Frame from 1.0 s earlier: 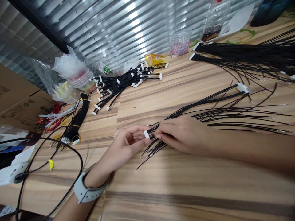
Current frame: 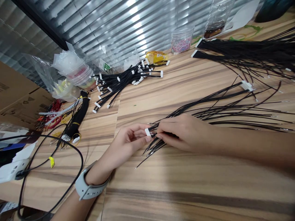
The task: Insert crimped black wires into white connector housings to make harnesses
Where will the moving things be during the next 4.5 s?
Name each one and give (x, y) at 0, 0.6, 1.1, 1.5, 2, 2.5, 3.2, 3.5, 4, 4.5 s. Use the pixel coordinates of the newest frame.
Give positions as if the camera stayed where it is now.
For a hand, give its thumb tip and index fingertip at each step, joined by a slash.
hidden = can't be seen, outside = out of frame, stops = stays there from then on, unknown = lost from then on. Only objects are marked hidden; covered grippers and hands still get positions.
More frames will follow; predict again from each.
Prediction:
left hand: (154, 138)/(155, 129) (154, 138)/(156, 130) (155, 139)/(156, 131) (156, 140)/(157, 131) (156, 140)/(158, 131) (155, 139)/(159, 130) (156, 138)/(159, 129) (156, 138)/(159, 129) (159, 140)/(162, 130) (156, 137)/(155, 128)

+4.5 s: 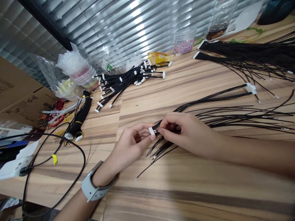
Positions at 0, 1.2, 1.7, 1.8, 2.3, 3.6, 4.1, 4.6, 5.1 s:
black wire harness with white connectors: (199, 101) (200, 102) (201, 101) (201, 101) (201, 101) (196, 103) (191, 105) (188, 107) (188, 109)
left hand: (158, 136)/(157, 128) (159, 137)/(159, 128) (159, 138)/(160, 129) (159, 138)/(160, 129) (159, 139)/(163, 129) (158, 138)/(163, 131) (155, 134)/(158, 127) (155, 136)/(155, 130) (154, 136)/(154, 130)
right hand: (162, 131)/(162, 136) (162, 130)/(162, 134) (163, 130)/(163, 134) (163, 130)/(162, 134) (161, 131)/(160, 136) (161, 133)/(161, 138) (161, 127)/(157, 128) (166, 134)/(159, 132) (165, 135)/(155, 136)

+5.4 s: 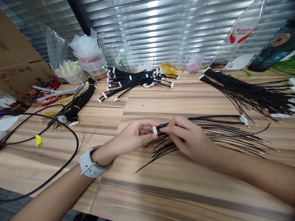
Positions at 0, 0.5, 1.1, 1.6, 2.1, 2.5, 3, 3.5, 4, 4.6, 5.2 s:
black wire harness with white connectors: (198, 118) (198, 117) (194, 118) (197, 119) (200, 120) (202, 121) (198, 117) (197, 117) (202, 116) (204, 117) (206, 117)
bunch of loose crimped black wires: (210, 131) (210, 131) (209, 136) (212, 135) (213, 134) (214, 133) (210, 132) (211, 132) (213, 134) (216, 133) (219, 134)
left hand: (159, 136)/(162, 131) (160, 134)/(164, 130) (158, 136)/(162, 133) (162, 144)/(165, 138) (163, 144)/(166, 138) (165, 147)/(170, 141) (163, 135)/(166, 132) (160, 133)/(164, 134) (163, 136)/(165, 133) (165, 136)/(169, 132) (166, 137)/(169, 132)
right hand: (170, 132)/(161, 133) (163, 144)/(158, 142) (176, 146)/(172, 149) (181, 137)/(177, 139) (179, 141)/(176, 143) (178, 140)/(176, 143) (176, 146)/(171, 144) (180, 137)/(177, 142) (179, 136)/(178, 141) (176, 138)/(173, 141) (178, 140)/(177, 145)

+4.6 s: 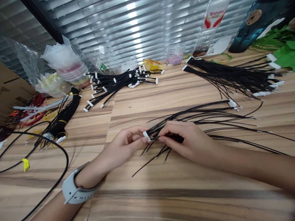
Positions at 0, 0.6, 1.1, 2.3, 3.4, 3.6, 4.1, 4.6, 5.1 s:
left hand: (151, 138)/(156, 132) (152, 139)/(156, 132) (153, 141)/(157, 134) (153, 143)/(156, 137) (155, 143)/(160, 137) (155, 144)/(160, 137) (156, 143)/(162, 136) (153, 139)/(159, 133) (151, 136)/(155, 134)
right hand: (163, 137)/(161, 141) (165, 139)/(165, 144) (165, 140)/(163, 144) (165, 142)/(165, 147) (162, 140)/(161, 145) (163, 141)/(161, 147) (162, 141)/(160, 147) (161, 140)/(154, 141) (165, 140)/(158, 137)

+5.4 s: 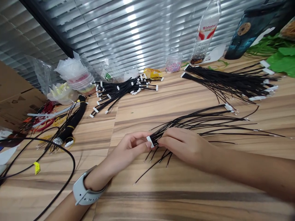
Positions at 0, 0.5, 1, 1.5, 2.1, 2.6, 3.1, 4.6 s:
black wire harness with white connectors: (185, 117) (188, 117) (189, 119) (189, 120) (188, 125) (214, 93) (172, 123) (163, 119)
bunch of loose crimped black wires: (199, 128) (199, 128) (199, 128) (199, 128) (199, 128) (192, 128) (202, 151) (190, 144)
left hand: (155, 143)/(158, 139) (156, 146)/(159, 137) (156, 148)/(159, 140) (159, 151)/(163, 141) (150, 141)/(154, 134) (195, 148)/(195, 133) (179, 157)/(183, 154) (130, 128)/(129, 127)
right hand: (165, 145)/(160, 146) (165, 146)/(166, 150) (163, 148)/(165, 151) (164, 151)/(164, 156) (165, 137)/(160, 131) (187, 82)/(172, 92) (150, 129)/(153, 130) (191, 135)/(188, 138)

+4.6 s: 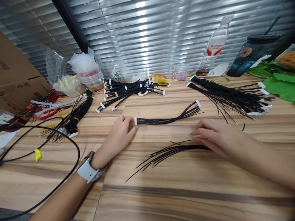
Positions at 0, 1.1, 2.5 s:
black wire harness with white connectors: (169, 121) (178, 123) (181, 123)
bunch of loose crimped black wires: (194, 147) (207, 144) (206, 136)
left hand: (137, 126)/(135, 125) (149, 130)/(149, 129) (153, 132)/(153, 133)
right hand: (196, 138)/(192, 141) (167, 148)/(166, 150) (169, 134)/(168, 139)

